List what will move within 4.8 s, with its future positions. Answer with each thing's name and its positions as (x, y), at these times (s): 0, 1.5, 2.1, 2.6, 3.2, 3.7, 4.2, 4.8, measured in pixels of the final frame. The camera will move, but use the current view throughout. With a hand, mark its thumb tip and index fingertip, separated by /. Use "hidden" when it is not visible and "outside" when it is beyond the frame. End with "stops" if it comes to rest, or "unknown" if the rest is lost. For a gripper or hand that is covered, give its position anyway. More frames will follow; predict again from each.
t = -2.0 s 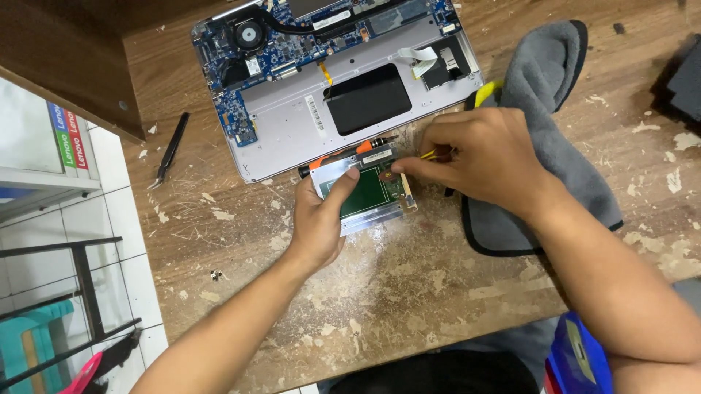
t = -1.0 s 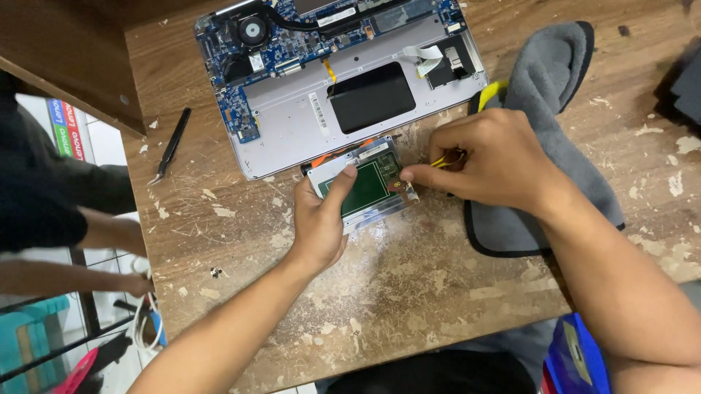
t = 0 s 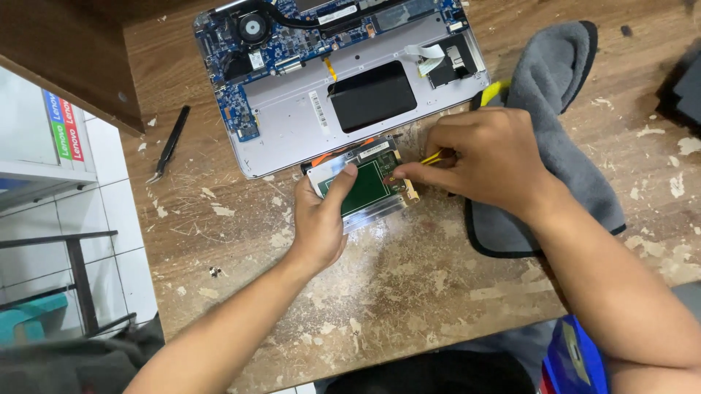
small yellow-handled brush: (433, 159) (417, 163) (416, 168) (415, 168) (416, 167) (418, 165) (419, 167) (423, 171)
left hand: (352, 169)/(355, 170) (358, 174)/(362, 175) (360, 176)/(364, 173) (361, 177)/(367, 177) (361, 178)/(367, 173) (362, 177)/(369, 175) (364, 178)/(369, 173) (354, 176)/(354, 175)
right hand: (393, 172)/(445, 163) (384, 174)/(418, 171) (381, 177)/(424, 176) (381, 179)/(423, 178) (381, 179)/(428, 178) (383, 177)/(417, 173) (383, 176)/(419, 174) (388, 183)/(437, 181)

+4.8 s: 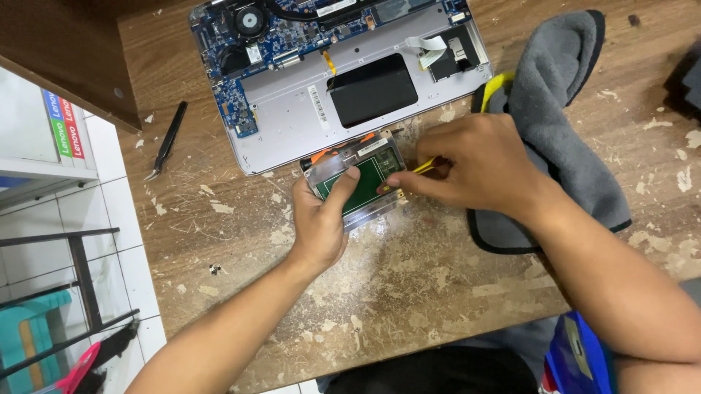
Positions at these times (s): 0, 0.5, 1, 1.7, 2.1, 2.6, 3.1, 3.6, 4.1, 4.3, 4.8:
small yellow-handled brush: (425, 166) (437, 148) (425, 157) (422, 162) (436, 149) stops
right hand: (389, 178)/(440, 177) (399, 150)/(450, 160) (388, 168)/(429, 170) (387, 170)/(430, 171) (399, 156)/(452, 160) stops

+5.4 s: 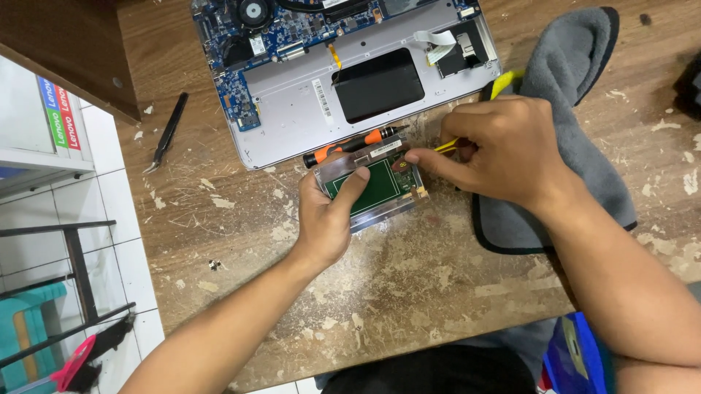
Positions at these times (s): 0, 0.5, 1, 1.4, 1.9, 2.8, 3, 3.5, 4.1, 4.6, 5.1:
small yellow-handled brush: (445, 147) (436, 156) (427, 177) (449, 145) (435, 157) (432, 165) (440, 158) (447, 153) (438, 157) (432, 165) (432, 158)
left hand: (364, 169)/(366, 166) (362, 171)/(363, 167) (361, 172)/(363, 169) (363, 168)/(367, 170) (361, 169)/(361, 175) (363, 170)/(366, 178) (362, 170)/(363, 183) (365, 169)/(371, 175) (362, 170)/(363, 171) (363, 170)/(364, 170) (361, 169)/(362, 178)
right hand: (406, 153)/(465, 155) (399, 162)/(462, 165) (395, 191)/(448, 185) (407, 154)/(461, 155) (398, 165)/(452, 163) (395, 180)/(420, 162) (403, 170)/(470, 165) (409, 162)/(466, 160) (402, 171)/(456, 163) (396, 184)/(426, 163) (396, 168)/(456, 166)

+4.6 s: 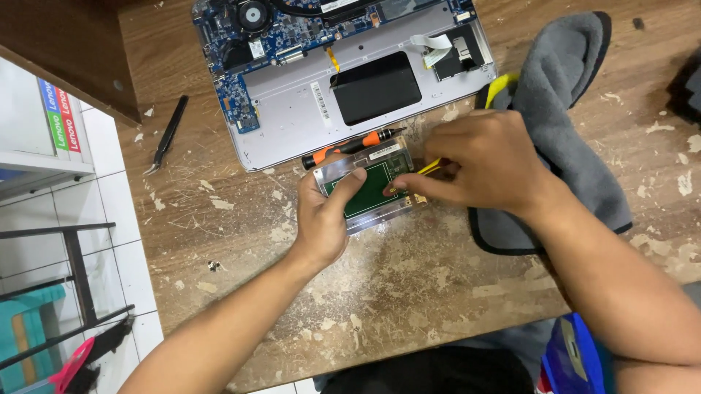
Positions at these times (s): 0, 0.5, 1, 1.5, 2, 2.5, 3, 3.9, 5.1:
small yellow-handled brush: (429, 167) (430, 161) (430, 166) (437, 156) (421, 169) (436, 158) (432, 163) (448, 150) (438, 156)
right hand: (393, 186)/(423, 165) (393, 170)/(453, 168) (395, 182)/(430, 160) (401, 167)/(459, 161) (387, 181)/(438, 178) (402, 166)/(462, 166) (397, 173)/(445, 175) (410, 159)/(463, 162) (399, 165)/(455, 165)

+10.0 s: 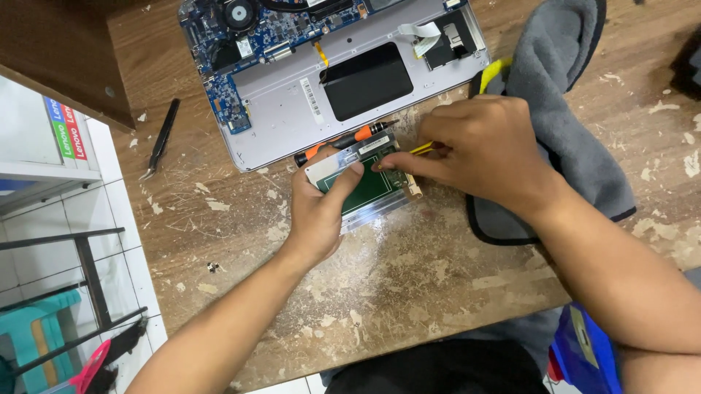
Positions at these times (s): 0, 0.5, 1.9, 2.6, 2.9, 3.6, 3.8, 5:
left hand: (361, 166)/(361, 167) (354, 162)/(350, 160) (357, 164)/(356, 173) (355, 163)/(345, 180) (355, 162)/(350, 170) (355, 163)/(350, 178) (357, 164)/(359, 165) (359, 165)/(359, 166)
right hand: (381, 165)/(445, 154) (397, 159)/(466, 160) (397, 169)/(456, 165) (383, 159)/(438, 152) (389, 165)/(448, 159) (385, 157)/(455, 157) (395, 162)/(455, 161) (388, 157)/(446, 149)

